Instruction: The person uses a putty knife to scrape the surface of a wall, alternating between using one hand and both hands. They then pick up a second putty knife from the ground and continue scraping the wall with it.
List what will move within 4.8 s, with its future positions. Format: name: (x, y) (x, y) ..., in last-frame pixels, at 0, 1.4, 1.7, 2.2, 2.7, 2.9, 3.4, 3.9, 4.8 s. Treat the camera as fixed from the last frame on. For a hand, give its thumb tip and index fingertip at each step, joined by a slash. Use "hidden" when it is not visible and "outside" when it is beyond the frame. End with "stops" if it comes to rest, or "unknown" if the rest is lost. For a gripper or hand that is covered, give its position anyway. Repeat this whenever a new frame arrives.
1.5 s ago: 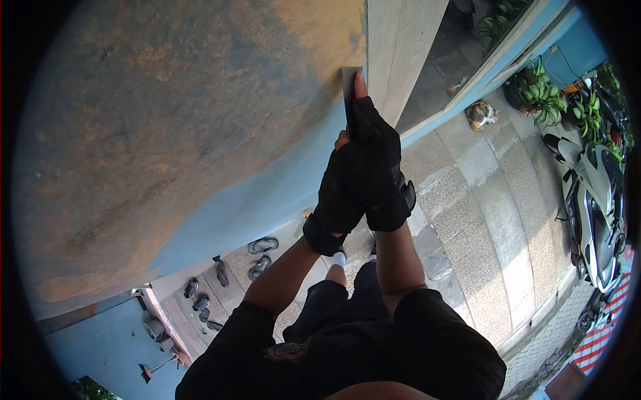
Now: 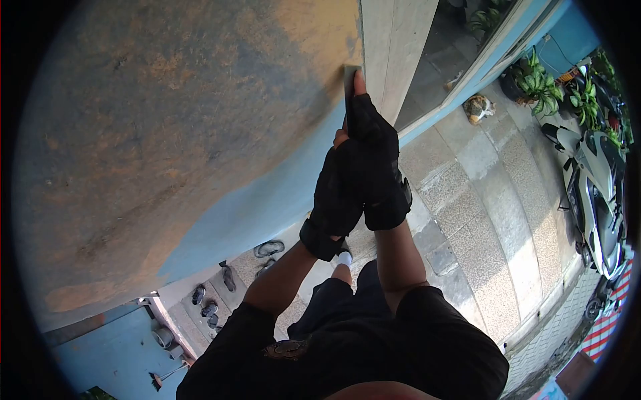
metal putty knife with black handle: (350, 106) (358, 113) (346, 120) (331, 244) (292, 303) (303, 319) (295, 321) (294, 307) (283, 189)
left hand: (353, 161)/(358, 132) (369, 179)/(361, 151) (370, 182)/(363, 156) (352, 275)/(354, 262) (314, 328)/(328, 305) (317, 346)/(337, 325) (282, 339)/(313, 323) (270, 316)/(306, 292) (263, 185)/(289, 179)
right hand: (349, 135)/(361, 76) (349, 146)/(364, 86) (346, 146)/(348, 91) (331, 263)/(331, 219) (339, 332)/(336, 322) (339, 341)/(337, 332) (342, 325)/(343, 315) (350, 319)/(338, 310) (329, 219)/(320, 211)

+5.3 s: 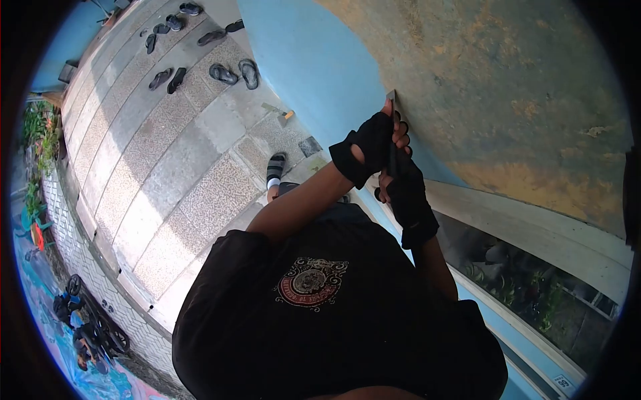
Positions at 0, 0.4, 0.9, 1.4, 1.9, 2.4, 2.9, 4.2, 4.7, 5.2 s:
metal putty knife with black handle: (393, 128) (389, 127) (392, 130) (392, 135) (392, 131) (385, 121) (391, 129) (381, 115) (387, 123) (383, 118)
left hand: (384, 99)/(395, 126) (382, 101)/(391, 128) (381, 102)/(391, 128) (384, 106)/(390, 134) (384, 107)/(393, 133) (378, 99)/(386, 125) (383, 101)/(391, 128) (372, 93)/(382, 120) (378, 99)/(388, 123) (373, 95)/(385, 119)
right hand: (383, 175)/(382, 167) (380, 174)/(378, 167) (382, 172)/(379, 162) (380, 177)/(380, 162) (382, 177)/(383, 161) (378, 168)/(379, 152) (381, 172)/(381, 152) (378, 167)/(382, 141) stops

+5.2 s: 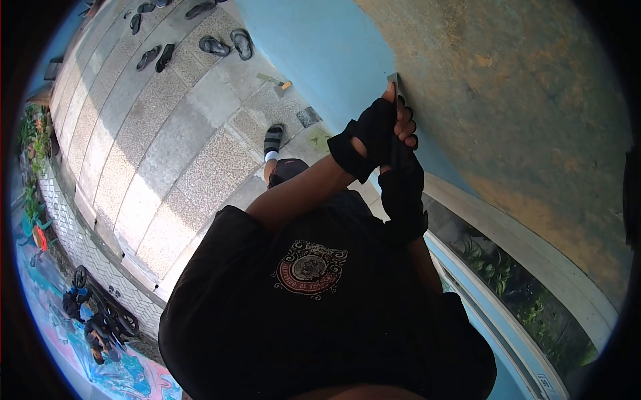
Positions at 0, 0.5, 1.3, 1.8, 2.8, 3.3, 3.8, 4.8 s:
metal putty knife with black handle: (396, 113) (405, 124) (401, 121) (395, 111) (419, 143) (332, 163) (327, 207) (305, 168)
left hand: (385, 85)/(397, 116) (394, 95)/(407, 128) (391, 89)/(401, 123) (388, 83)/(400, 115) (326, 110)/(330, 120) (307, 153)/(311, 152) (298, 188)/(308, 184) (269, 155)/(283, 123)
right hand: (385, 166)/(392, 136) (390, 173)/(398, 144) (389, 170)/(396, 142) (385, 161)/(394, 137) (407, 183)/(419, 154) (328, 199)/(336, 168) (318, 236)/(324, 212) (280, 195)/(299, 168)

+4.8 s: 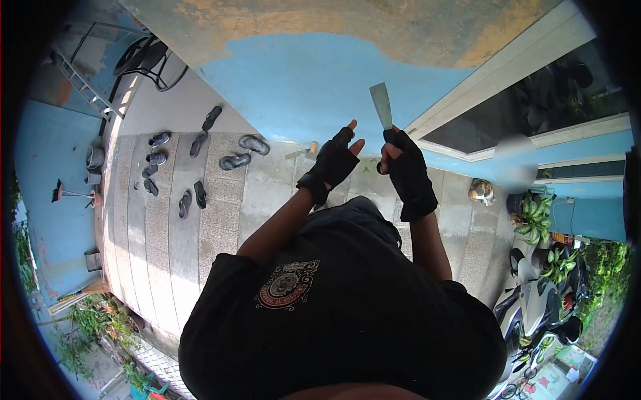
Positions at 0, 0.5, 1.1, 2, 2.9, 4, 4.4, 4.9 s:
metal putty knife with black handle: (387, 122) (405, 116) (411, 75) (402, 71) (404, 71) (402, 71) (407, 72) (408, 70)
left hand: (360, 143)/(352, 122) (393, 101)/(405, 107) (391, 64)/(412, 74) (386, 63)/(406, 73) (384, 62)/(403, 70) (382, 62)/(403, 70) (387, 60)/(407, 70) (389, 59)/(410, 68)
right hand: (388, 146)/(383, 129) (418, 134)/(408, 126) (423, 98)/(418, 93) (418, 100)/(409, 89) (414, 98)/(406, 87) (416, 98)/(407, 86) stops

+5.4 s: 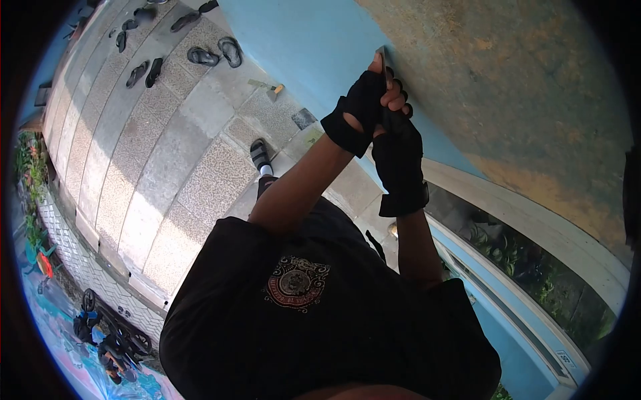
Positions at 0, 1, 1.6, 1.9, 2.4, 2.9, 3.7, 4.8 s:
metal putty knife with black handle: (386, 87) (386, 113) (369, 127) (386, 119) (404, 114) (405, 111) (405, 107) (399, 104)
left hand: (370, 56)/(386, 85) (328, 117)/(338, 113) (370, 105)/(384, 116) (389, 92)/(409, 107) (397, 80)/(413, 103) (398, 85)/(407, 111) (396, 80)/(408, 100) (393, 77)/(403, 97)
right hand: (380, 128)/(381, 108) (388, 150)/(391, 117) (352, 155)/(355, 152) (385, 149)/(382, 146) (391, 142)/(393, 133) (390, 147)/(392, 131) (390, 148)/(390, 134) (382, 141)/(385, 124)

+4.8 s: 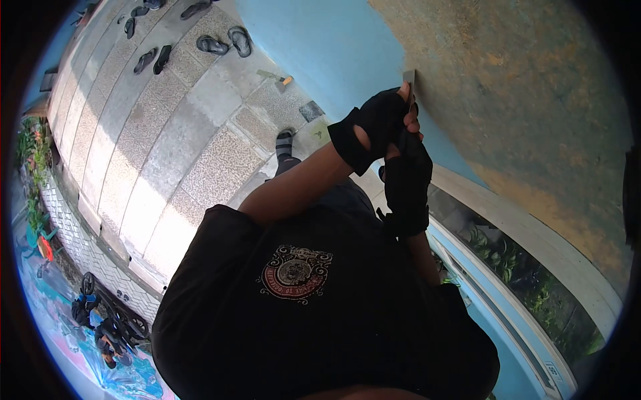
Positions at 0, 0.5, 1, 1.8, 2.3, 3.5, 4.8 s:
metal putty knife with black handle: (408, 109) (408, 109) (407, 104) (399, 97) (406, 109) (399, 103) (398, 106)
left hand: (403, 82)/(411, 103) (402, 82)/(407, 104) (403, 84)/(411, 105) (397, 74)/(403, 95) (402, 80)/(411, 101) (393, 71)/(403, 91) (392, 75)/(401, 96)
right hand: (388, 144)/(392, 128) (392, 144)/(396, 127) (390, 143)/(396, 126) (388, 132)/(393, 113) (387, 135)/(388, 122) (385, 126)/(390, 111) (382, 133)/(388, 118)

